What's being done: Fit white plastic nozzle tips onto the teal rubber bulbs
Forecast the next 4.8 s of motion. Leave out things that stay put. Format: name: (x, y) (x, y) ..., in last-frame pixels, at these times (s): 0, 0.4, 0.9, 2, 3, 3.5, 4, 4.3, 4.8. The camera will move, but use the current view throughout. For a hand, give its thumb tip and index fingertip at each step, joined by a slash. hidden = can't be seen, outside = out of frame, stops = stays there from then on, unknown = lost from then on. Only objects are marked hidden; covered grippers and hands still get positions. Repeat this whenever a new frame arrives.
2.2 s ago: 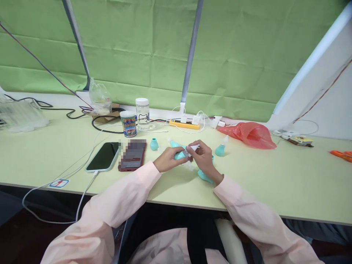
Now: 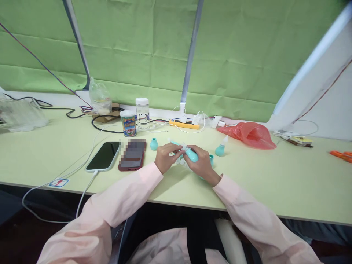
teal rubber bulb: (192, 155) (193, 155) (194, 154) (188, 162) (203, 144) (206, 149) stops
teal rubber bulb: (220, 150) (220, 150) (220, 150) (220, 150) (220, 150) (220, 150) (224, 136) (207, 144) (190, 161)
white plastic nozzle tip: (184, 149) (185, 148) (186, 147) (180, 158) hidden hidden hidden hidden hidden
white plastic nozzle tip: (225, 140) (225, 140) (225, 140) (225, 140) (225, 140) (231, 134) (236, 129) (209, 139) (181, 156)
left hand: (185, 152)/(184, 150) (182, 152)/(184, 150) (183, 147)/(184, 147) (184, 150)/(176, 162) (186, 166)/(181, 158) (184, 166)/(182, 159) (188, 160)/(184, 153) (183, 151)/(180, 152) (183, 147)/(177, 159)
right hand: (186, 155)/(186, 147) (186, 154)/(186, 148) (187, 153)/(187, 148) (179, 163)/(180, 160) (203, 143)/(204, 138) (221, 136)/(232, 126) (229, 132)/(235, 130) (202, 144)/(205, 134) (182, 163)/(184, 161)

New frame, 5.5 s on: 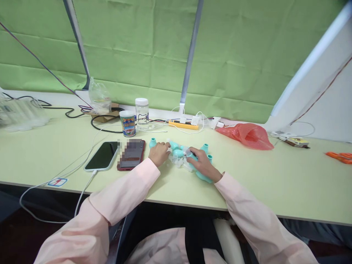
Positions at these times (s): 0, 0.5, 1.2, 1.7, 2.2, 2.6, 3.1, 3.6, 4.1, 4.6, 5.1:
teal rubber bulb: (194, 158) (192, 163) stops
left hand: (169, 152)/(170, 148) (184, 154)/(183, 153) (183, 151)/(184, 152) (183, 153)/(184, 154) (182, 154)/(182, 156) (182, 154)/(182, 157) (184, 154)/(184, 155) (185, 155)/(184, 152) (184, 153)/(185, 152) (184, 153)/(183, 151) (183, 154)/(185, 154)

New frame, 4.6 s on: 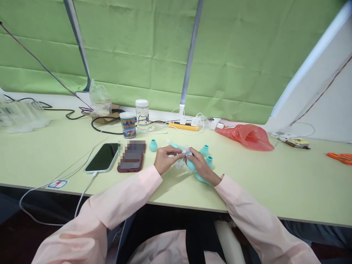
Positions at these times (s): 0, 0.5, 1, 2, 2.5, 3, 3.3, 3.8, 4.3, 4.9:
teal rubber bulb: (191, 165) (191, 165) (194, 163) (188, 166) (191, 167) (217, 146) (213, 149) stops
teal rubber bulb: hidden hidden hidden (187, 151) (187, 151) (187, 151) (187, 151) (187, 151) (188, 151) (192, 138)
white plastic nozzle tip: (188, 153) (187, 153) (188, 151) (180, 162) (175, 157) hidden hidden hidden hidden hidden
left hand: (185, 155)/(184, 153) (183, 156)/(186, 155) (181, 150)/(180, 153) (185, 158)/(177, 167) (178, 146)/(172, 161) (184, 165)/(178, 161) (183, 174)/(180, 168) (181, 172)/(181, 163) (182, 173)/(182, 163) (184, 156)/(178, 158)
right hand: (187, 155)/(187, 159) (187, 155)/(187, 159) (191, 153)/(189, 155) (181, 167)/(180, 168) (183, 169)/(184, 171) (217, 139)/(218, 142) (209, 146)/(211, 147) (209, 148)/(209, 146) (185, 154)/(183, 148) (193, 145)/(190, 140)

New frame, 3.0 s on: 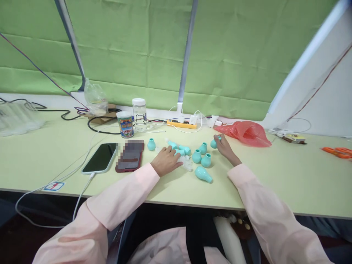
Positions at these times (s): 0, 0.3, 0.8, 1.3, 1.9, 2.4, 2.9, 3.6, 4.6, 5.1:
teal rubber bulb: (186, 150) (186, 150) (186, 150) (186, 149) (190, 136) (184, 152) (187, 147) (186, 151) (188, 154) (188, 156)
white plastic nozzle tip: hidden hidden hidden hidden (183, 127) (172, 153) (175, 150) (179, 146) (180, 150) (180, 150)
left hand: (183, 164)/(177, 159) (182, 172)/(179, 166) (180, 170)/(180, 162) (181, 172)/(180, 162) (182, 155)/(176, 157) (172, 141)/(171, 150) (168, 140)/(170, 146) (176, 153)/(174, 151) (179, 152)/(179, 150) (178, 152)/(179, 153)
right hand: (216, 136)/(216, 140) (208, 143)/(210, 145) (207, 146)/(208, 144) (184, 152)/(182, 146) (192, 143)/(188, 138) (185, 159)/(182, 160) (188, 153)/(187, 150) (189, 153)/(188, 147) (193, 156)/(184, 150) (192, 157)/(184, 151)

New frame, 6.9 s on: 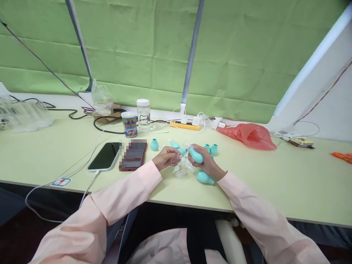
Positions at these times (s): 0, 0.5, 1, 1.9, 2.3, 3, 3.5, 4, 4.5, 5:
teal rubber bulb: (196, 155) (214, 181) (205, 173) (191, 166) (189, 168) (212, 137) (197, 147) (198, 150) (198, 150) hidden
teal rubber bulb: (175, 145) (175, 145) (175, 145) (175, 145) (175, 145) (175, 145) (175, 145) (175, 146) (175, 146) (194, 148)
white plastic nozzle tip: (188, 147) (214, 194) (199, 180) (181, 165) (178, 164) hidden hidden hidden hidden hidden
white plastic nozzle tip: hidden (169, 141) (169, 141) (169, 141) (169, 141) (169, 141) (169, 141) (176, 139) (183, 137) (191, 135)
left hand: (181, 157)/(179, 158) (177, 161)/(179, 163) (184, 174)/(180, 169) (184, 157)/(177, 169) (183, 151)/(178, 166) (184, 156)/(176, 162) (184, 171)/(179, 160) (177, 140)/(185, 138) (172, 147)/(179, 145) (194, 157)/(199, 156)
right hand: (195, 146)/(190, 151) (219, 190)/(206, 193) (205, 181)/(198, 179) (182, 170)/(185, 164) (181, 171)/(183, 164) (210, 138)/(210, 133) (198, 147)/(197, 142) (199, 147)/(197, 146) (203, 142)/(201, 143) (200, 141)/(192, 140)

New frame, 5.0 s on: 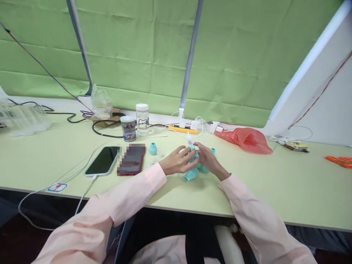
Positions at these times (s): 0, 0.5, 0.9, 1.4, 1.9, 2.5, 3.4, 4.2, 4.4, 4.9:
teal rubber bulb: (192, 153) (197, 160) stops
white plastic nozzle tip: (189, 139) (186, 156) stops
left hand: (192, 161)/(197, 160) (182, 146)/(179, 156) (179, 142)/(174, 152) (176, 152)/(174, 150) (187, 156)/(186, 157) (187, 154)/(187, 157) (186, 157)/(185, 158) (187, 157)/(189, 156) (186, 156)/(189, 155) (184, 159)/(187, 158)
right hand: (198, 146)/(190, 144) (189, 160)/(188, 155) (190, 160)/(189, 155) (189, 160)/(188, 156) (187, 161)/(192, 158) (188, 160)/(194, 158) stops

